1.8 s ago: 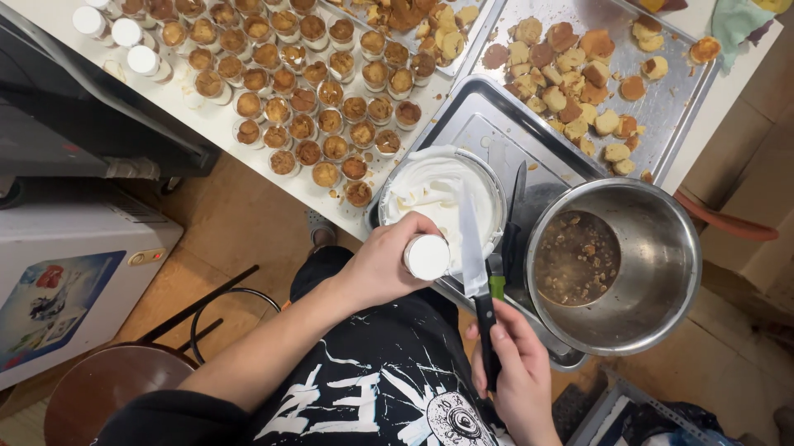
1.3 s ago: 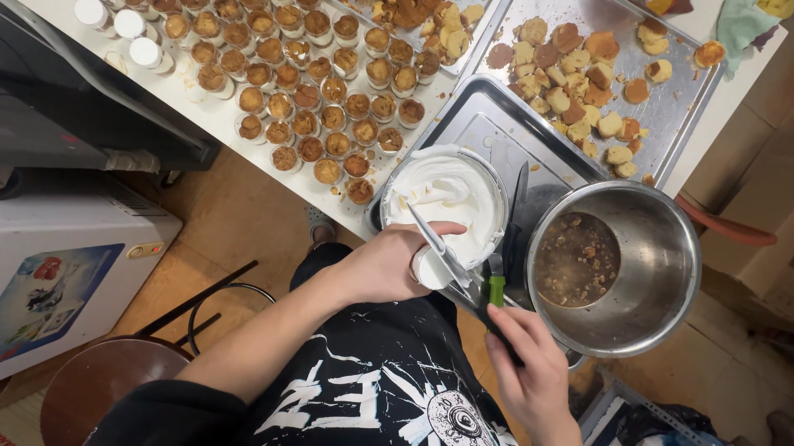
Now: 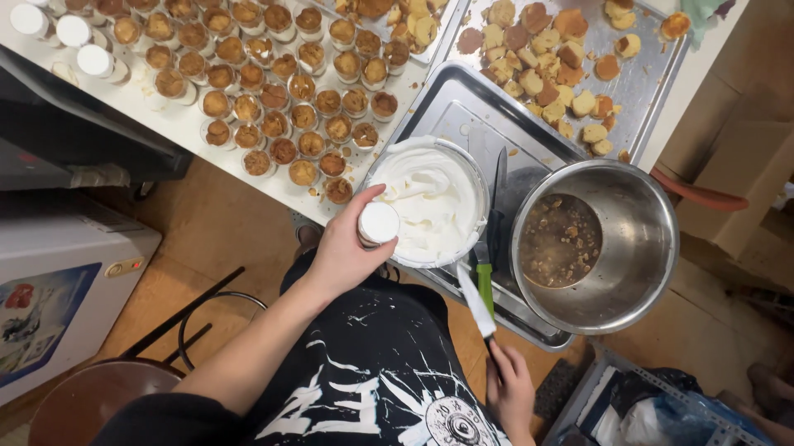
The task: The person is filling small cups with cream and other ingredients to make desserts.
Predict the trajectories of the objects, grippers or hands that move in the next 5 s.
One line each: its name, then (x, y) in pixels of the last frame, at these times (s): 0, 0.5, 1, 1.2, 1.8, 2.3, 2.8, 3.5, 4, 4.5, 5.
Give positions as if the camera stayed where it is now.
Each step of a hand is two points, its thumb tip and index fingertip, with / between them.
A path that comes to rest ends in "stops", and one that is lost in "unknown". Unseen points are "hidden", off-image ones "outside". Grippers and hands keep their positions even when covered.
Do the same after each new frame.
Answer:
black-handled knife: (484, 322) (464, 255) (408, 251) (417, 245) (391, 249) (413, 259) (419, 242) (402, 238) (411, 237) (403, 227) (397, 227)
small dessert cup: (378, 223) (385, 239) (346, 226) (341, 225) (348, 222) (348, 207) (348, 196) (347, 201) (342, 205) (357, 188) (345, 198)
left hand: (395, 242)/(383, 188) (395, 264)/(401, 209) (354, 251)/(340, 142) (344, 250)/(346, 144) (350, 244)/(353, 136) (356, 234)/(356, 134) (357, 223)/(325, 129) (354, 226)/(356, 168) (363, 225)/(346, 182) (358, 213)/(342, 144) (361, 217)/(340, 149)
right hand: (488, 361)/(493, 343) (484, 306)/(481, 275) (441, 300)/(433, 267) (445, 299)/(443, 265) (410, 297)/(412, 269) (430, 316)/(430, 282) (435, 295)/(431, 265) (424, 285)/(414, 260) (429, 284)/(420, 259) (420, 271)/(413, 246) (418, 267)/(407, 245)

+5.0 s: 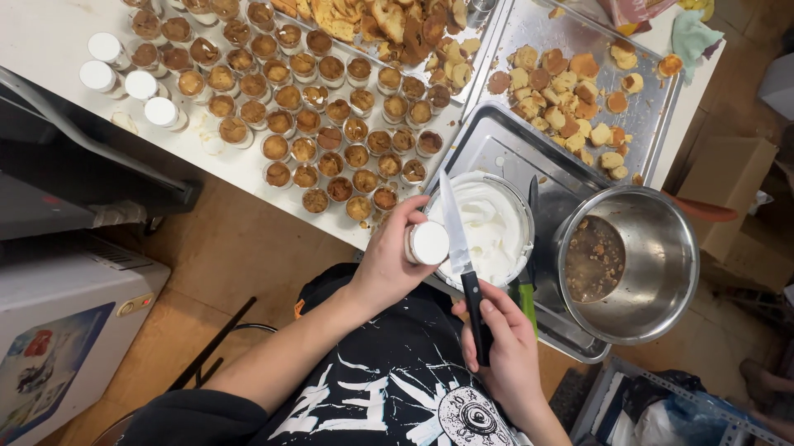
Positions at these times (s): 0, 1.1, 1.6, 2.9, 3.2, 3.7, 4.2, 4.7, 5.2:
black-handled knife: (464, 265) (462, 283) (478, 277) (469, 273) (472, 280) (465, 290) (462, 285) (458, 304) (472, 277)
small dessert cup: (427, 243) (420, 283) (427, 271) (429, 256) (427, 254) (425, 262) (422, 297) (410, 305) (432, 261)
left hand: (439, 259)/(423, 199) (424, 310)/(440, 225) (427, 298)/(444, 209) (447, 274)/(432, 207) (440, 271)/(426, 202) (423, 288)/(426, 202) (425, 327)/(451, 253) (389, 341)/(454, 287) (450, 286)/(445, 247)
right hand: (489, 303)/(473, 282) (494, 320)/(477, 296) (503, 322)/(491, 293) (491, 315)/(479, 290) (495, 325)/(483, 295) (491, 338)/(482, 306) (488, 326)/(475, 298) (493, 340)/(474, 311) (485, 324)/(494, 301)

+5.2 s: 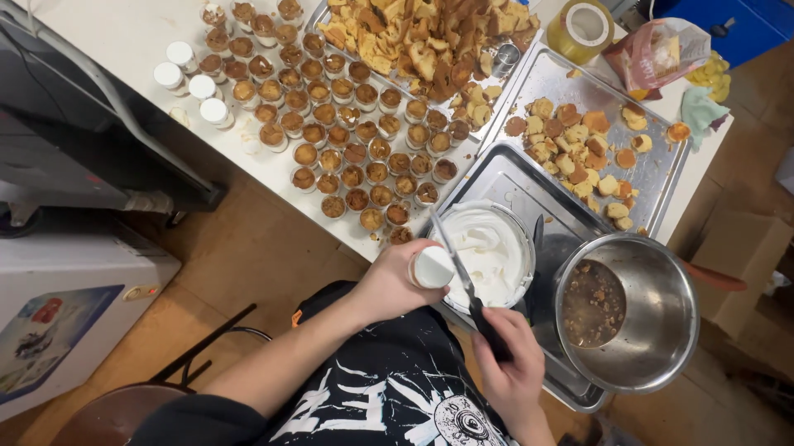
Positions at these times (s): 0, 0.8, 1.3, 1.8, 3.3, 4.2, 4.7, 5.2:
black-handled knife: (468, 286) (493, 283) (499, 292) (476, 312) (501, 252) (444, 199) (452, 218) (496, 287)
small dessert cup: (432, 266) (446, 264) (454, 275) (458, 275) (300, 236) (234, 119) stops
small dessert cup: (273, 136) (273, 136) (273, 136) (273, 136) (273, 136) (273, 136) (265, 132) (256, 173)
left hand: (446, 292)/(445, 256) (453, 271)/(444, 220) (446, 279)/(442, 225) (452, 280)/(443, 224) (329, 239)/(293, 231) (274, 171)/(256, 153) (292, 156)/(268, 140) (277, 192)/(248, 178)
right hand: (476, 335)/(487, 310) (505, 336)/(507, 305) (504, 346)/(510, 312) (482, 355)/(490, 328) (525, 291)/(512, 267) (455, 236)/(451, 212) (454, 252)/(456, 233) (521, 319)/(523, 300)

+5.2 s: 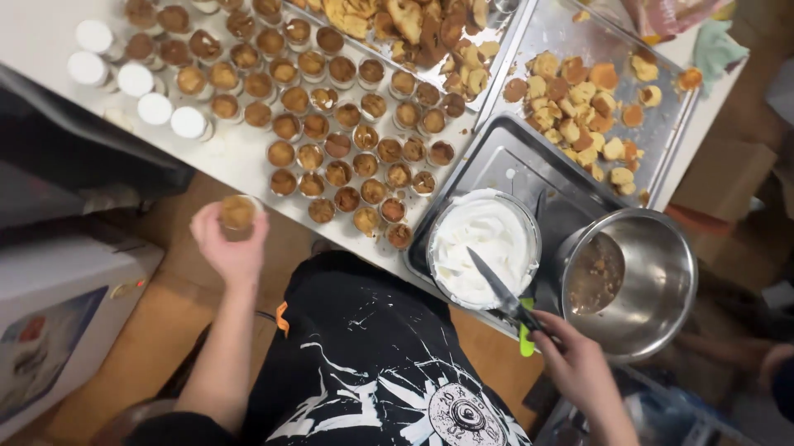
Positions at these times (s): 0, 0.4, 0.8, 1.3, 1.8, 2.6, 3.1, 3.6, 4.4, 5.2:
black-handled knife: (509, 300) (486, 308) (483, 316) (522, 314) (548, 348) (583, 366) (580, 375) (582, 373) (574, 364) (573, 379)
small dessert cup: (237, 214) (361, 293) (391, 294) (471, 294) (516, 328) (523, 342) (523, 344) (522, 337) (517, 349) (521, 367)
left hand: (261, 215)/(226, 205) (365, 287)/(338, 274) (388, 290)/(368, 271) (460, 301)/(451, 263) (496, 327)/(498, 280) (505, 335)/(508, 293) (506, 338)/(510, 297) (506, 336)/(506, 288) (496, 338)/(502, 294) (494, 357)/(516, 314)
right hand: (536, 336)/(536, 313) (511, 332)/(506, 313) (508, 335)/(494, 322) (542, 362)/(541, 332) (565, 392)/(574, 372) (615, 423)/(615, 396) (614, 429)/(610, 401) (605, 420)/(607, 401) (604, 418)/(609, 395) (605, 424)/(605, 406)

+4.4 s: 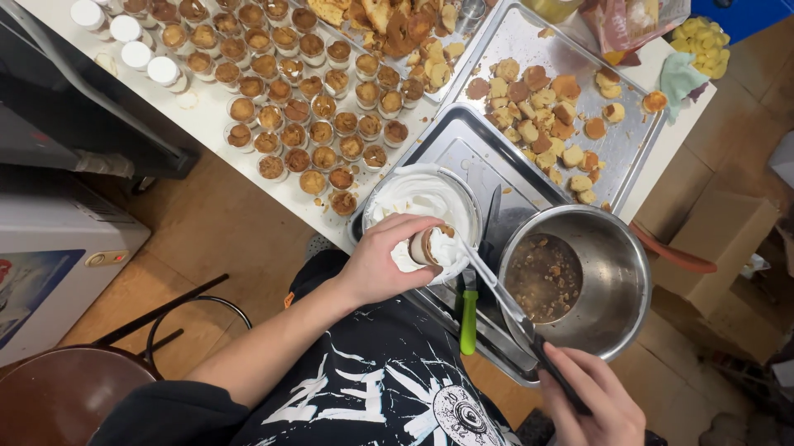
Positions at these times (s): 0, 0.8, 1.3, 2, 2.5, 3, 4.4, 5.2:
black-handled knife: (517, 315) (516, 333) (508, 332) (477, 329) (474, 269) (431, 274) (444, 293) (475, 299)
small dessert cup: (433, 245) (436, 267) (420, 257) (406, 250) (352, 216) (346, 204) (368, 214) (379, 220)
left hand: (433, 272)/(441, 224) (430, 294)/(456, 249) (441, 290)/(441, 249) (424, 278)/(428, 235) (374, 232)/(361, 190) (357, 224)/(354, 187) (377, 240)/(379, 203) (394, 248)/(400, 213)
right hand: (545, 374)/(550, 346) (546, 383)/(546, 359) (530, 375)/(528, 353) (512, 368)/(499, 340) (495, 296)/(495, 277) (450, 296)/(444, 282) (462, 341)/(466, 311) (504, 364)/(509, 335)

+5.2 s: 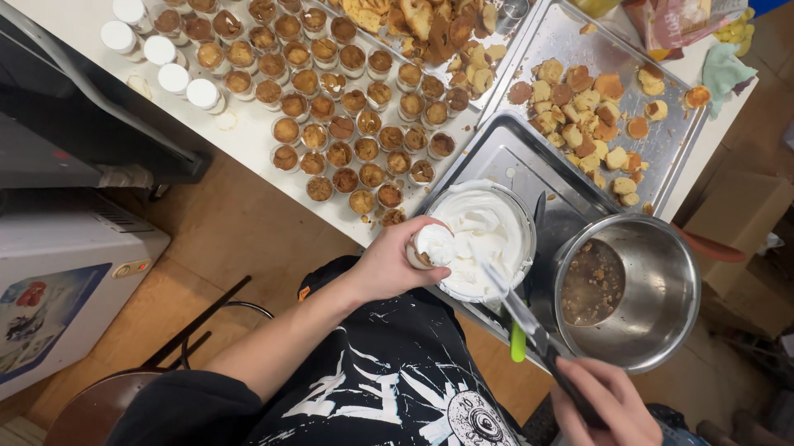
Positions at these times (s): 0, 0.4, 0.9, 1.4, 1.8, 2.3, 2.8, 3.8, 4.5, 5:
black-handled knife: (526, 322) (492, 326) (495, 318) (498, 314) (502, 323) (521, 316) (485, 313) (488, 309) (483, 302) (503, 320)
small dessert cup: (431, 247) (437, 257) (444, 260) (441, 255) (440, 246) (448, 265) (443, 270) (443, 271) (445, 277) (444, 264)
left hand: (448, 275)/(451, 239) (449, 283)/(460, 248) (447, 287)/(468, 251) (447, 282)/(459, 238) (447, 283)/(464, 222) (439, 298)/(466, 248) (444, 306)/(464, 268) (454, 302)/(470, 264) (448, 307)/(471, 258) (441, 294)/(464, 242)
right hand: (558, 387)/(564, 361) (513, 376)/(518, 347) (516, 367)/(521, 339) (521, 368)/(524, 337) (524, 374)/(529, 351) (543, 368)/(552, 343) (510, 362)/(515, 333) (503, 356)/(511, 334) (502, 353)/(511, 326) (523, 374)/(524, 338)

